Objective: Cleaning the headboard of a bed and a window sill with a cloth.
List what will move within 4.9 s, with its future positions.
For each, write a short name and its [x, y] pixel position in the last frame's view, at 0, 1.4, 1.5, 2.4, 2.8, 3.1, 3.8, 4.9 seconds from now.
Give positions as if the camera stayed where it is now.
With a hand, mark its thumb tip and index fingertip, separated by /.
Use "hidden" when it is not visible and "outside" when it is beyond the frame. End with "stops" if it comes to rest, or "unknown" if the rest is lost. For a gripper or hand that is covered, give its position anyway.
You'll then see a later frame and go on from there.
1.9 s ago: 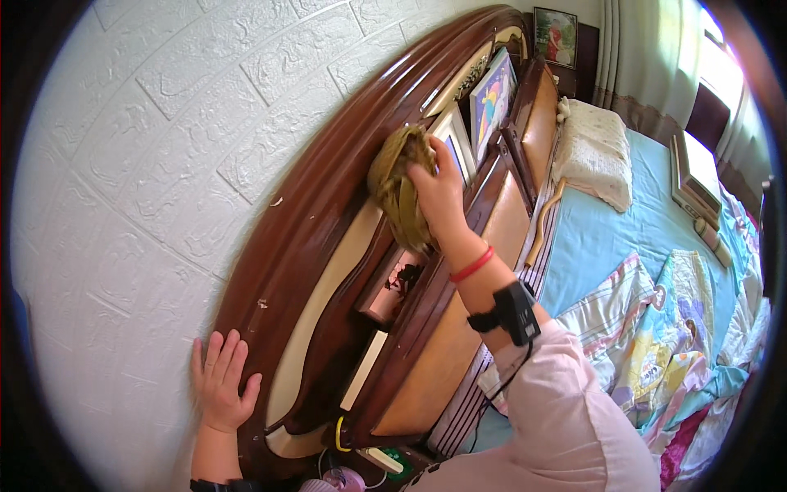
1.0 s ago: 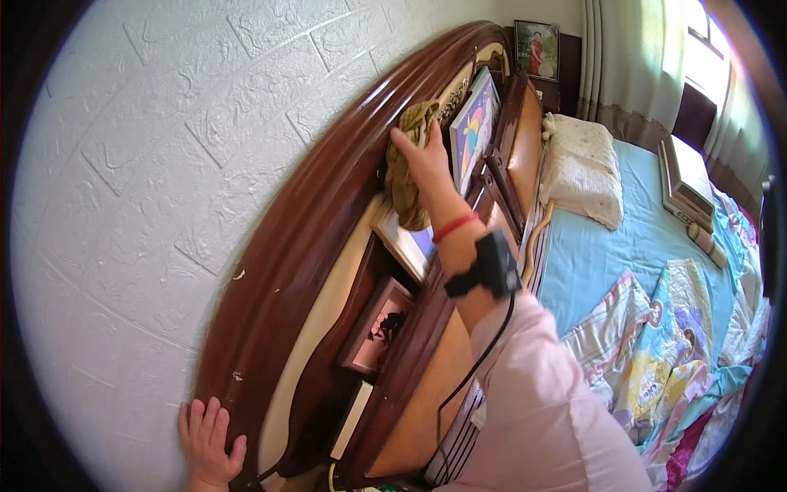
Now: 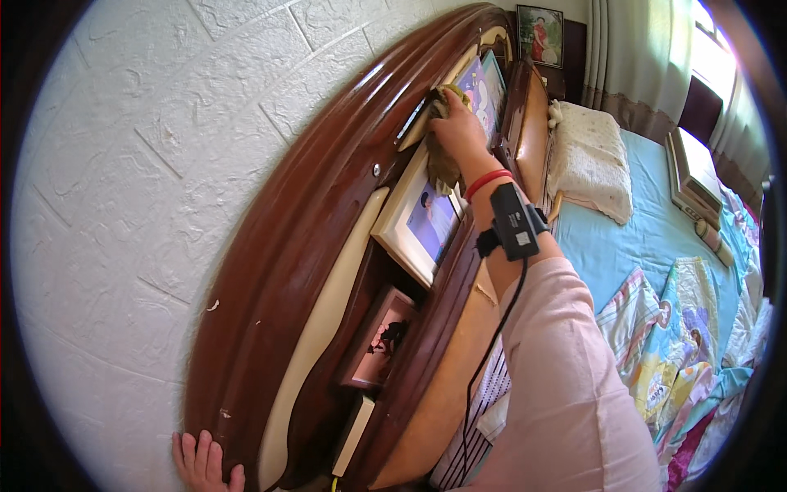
olive green cleaning cloth: [443, 141] [451, 295] [457, 282] [397, 369] [377, 404] [407, 371] [337, 444] [434, 364]
small cream picture frame: [353, 435] [353, 435] [353, 435] [355, 431] outside outside outside [344, 417]
left hand: [234, 467]/[213, 443] [229, 459]/[213, 431] [232, 454]/[216, 427] [353, 453]/[337, 437] outside outside outside [334, 460]/[330, 442]
right hand: [439, 123]/[450, 92] [457, 332]/[448, 293] [458, 312]/[458, 269] [412, 415]/[385, 384] [372, 407]/[359, 392] [360, 398]/[362, 386] [366, 442]/[334, 433] [409, 389]/[412, 366]

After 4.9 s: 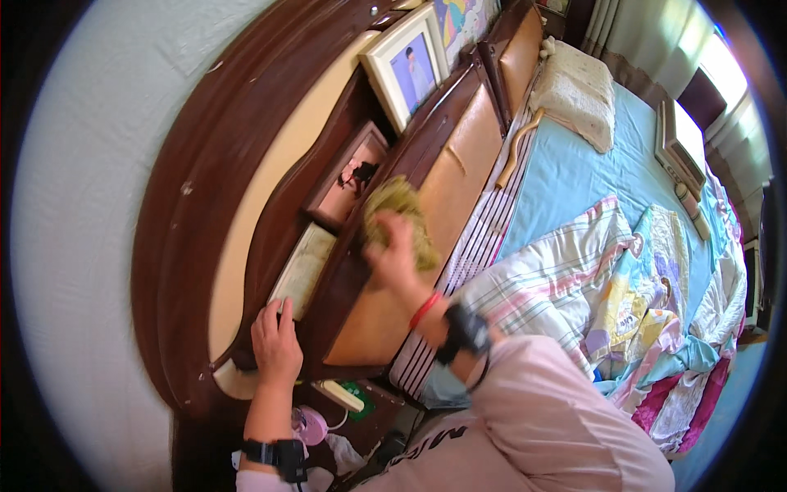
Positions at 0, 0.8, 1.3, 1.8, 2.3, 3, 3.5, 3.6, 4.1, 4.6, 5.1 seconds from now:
olive green cleaning cloth: [398, 219] [487, 87] [516, 113] [413, 316] [468, 418] [623, 466] outside outside outside hidden hidden
left hand: [288, 326]/[285, 302] [342, 312]/[326, 269] [344, 315]/[331, 267] [338, 291]/[330, 250] [340, 284]/[328, 245] [553, 422]/[551, 402] [612, 443]/[611, 434] [623, 446]/[623, 440] [641, 479]/[639, 476] [665, 472]/[663, 468] unknown
right hand: [371, 247]/[376, 219] [496, 64]/[504, 50] [501, 120]/[507, 107] [396, 339]/[405, 312] [498, 424]/[476, 395] [635, 463]/[633, 453] outside outside outside unknown

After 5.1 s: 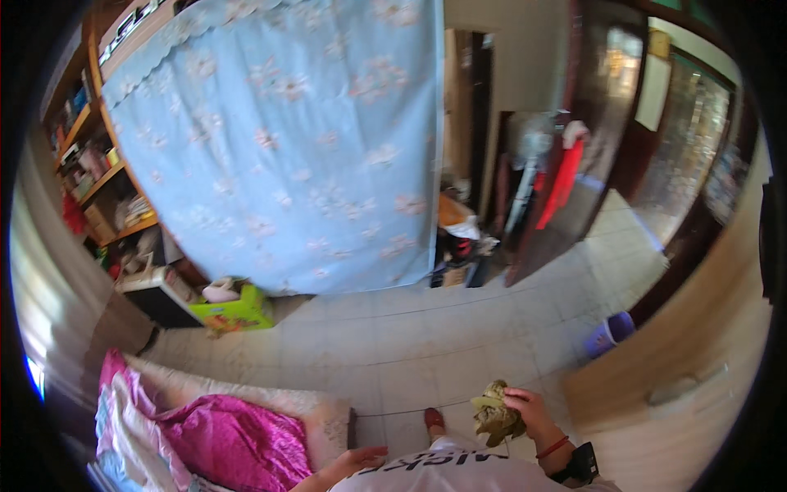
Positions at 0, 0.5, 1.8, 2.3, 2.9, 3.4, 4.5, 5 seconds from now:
olive green cleaning cloth: [496, 413] [357, 294] [157, 307] [122, 297] [99, 304] [76, 278] [51, 371] hidden
wide cream curtain with brown hem: [55, 289] [55, 289] [55, 289] [55, 289] [55, 289] [55, 289] hidden [32, 301]
left hand: [377, 460]/[385, 446] [272, 410]/[271, 406] [170, 347]/[176, 353] [128, 344]/[132, 350] [105, 348]/[110, 354] [91, 349]/[94, 354] [50, 334]/[47, 332] unknown
right hand: [505, 399]/[502, 392] [375, 272]/[368, 273] [156, 297]/[157, 302] [121, 293]/[121, 295] [99, 294]/[100, 302] [76, 279]/[75, 281] [49, 364]/[53, 374] unknown

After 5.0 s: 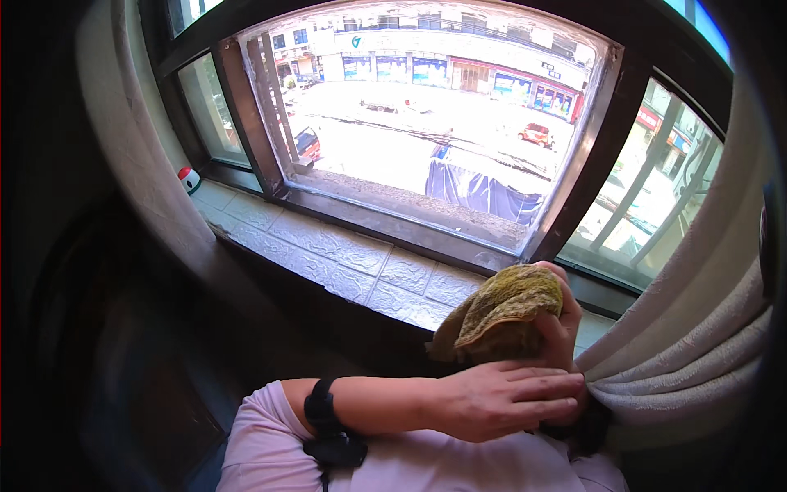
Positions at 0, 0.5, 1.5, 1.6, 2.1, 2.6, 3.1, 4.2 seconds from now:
olive green cleaning cloth: [498, 314] [412, 236] [392, 223] [424, 236] [587, 302] [609, 308] [650, 332] [464, 313]
left hand: [530, 416]/[569, 394] [339, 302]/[344, 273] [333, 301]/[334, 265] [334, 297]/[334, 262] [325, 277]/[326, 245] unknown
right hand: [534, 312]/[539, 273] [373, 241]/[373, 209] [371, 248]/[365, 212] [406, 264]/[403, 224] [587, 300]/[608, 276] [604, 292]/[611, 272] [654, 318]/[650, 307] [414, 305]/[416, 279]

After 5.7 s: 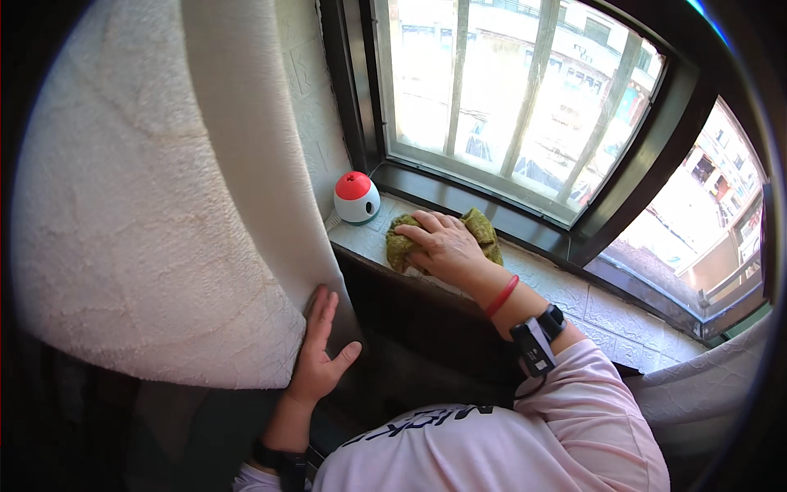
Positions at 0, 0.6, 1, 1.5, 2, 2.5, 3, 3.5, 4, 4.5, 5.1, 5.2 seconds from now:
olive green cleaning cloth: [440, 240] [342, 391] [283, 349] [249, 314] [205, 287] [183, 271] [132, 273] [98, 287] [109, 331] [103, 358] [116, 305] [120, 301]
left hand: [359, 346]/[336, 297] [324, 397]/[320, 371] [258, 475]/[249, 469] [312, 479]/[278, 483] [330, 485]/[294, 490] [339, 486]/[323, 489] [300, 469]/[287, 478] [282, 454]/[278, 466] [220, 424]/[229, 439] [238, 399]/[248, 410] [178, 449]/[173, 458] [169, 444]/[160, 453]
right hand: [414, 257]/[405, 227] [381, 390]/[361, 376] [260, 297]/[262, 298] [234, 275]/[237, 281] [194, 264]/[198, 270] [174, 237]/[176, 248] [126, 244]/[129, 254] [82, 273]/[84, 274] [107, 342]/[100, 342] [105, 367]/[100, 368] [114, 297]/[109, 302] [121, 292]/[117, 298]

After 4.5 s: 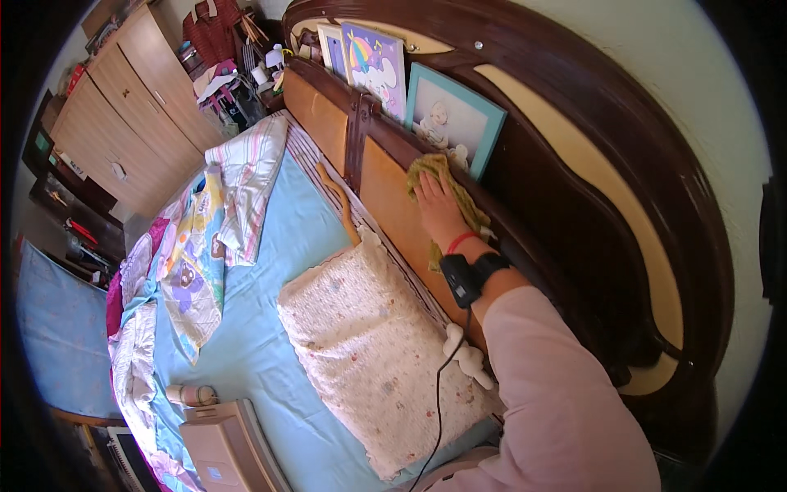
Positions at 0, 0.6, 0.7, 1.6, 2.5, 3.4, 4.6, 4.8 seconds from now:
olive green cleaning cloth: [443, 199] [540, 335] [548, 335] [431, 161] [392, 132] [426, 220] [504, 253] [504, 250]
left hand: outside [270, 397]/[258, 367] [282, 358]/[270, 328] [348, 330]/[328, 312] [355, 336]/[335, 316] [340, 326]/[324, 307] [429, 224]/[410, 170] [487, 165]/[445, 121]
right hand: [424, 204]/[420, 184] [559, 329]/[553, 309] [563, 342]/[556, 324] [391, 154]/[387, 142] [377, 114]/[368, 95] [399, 238]/[387, 225] [510, 265]/[511, 231] [508, 265]/[513, 232]

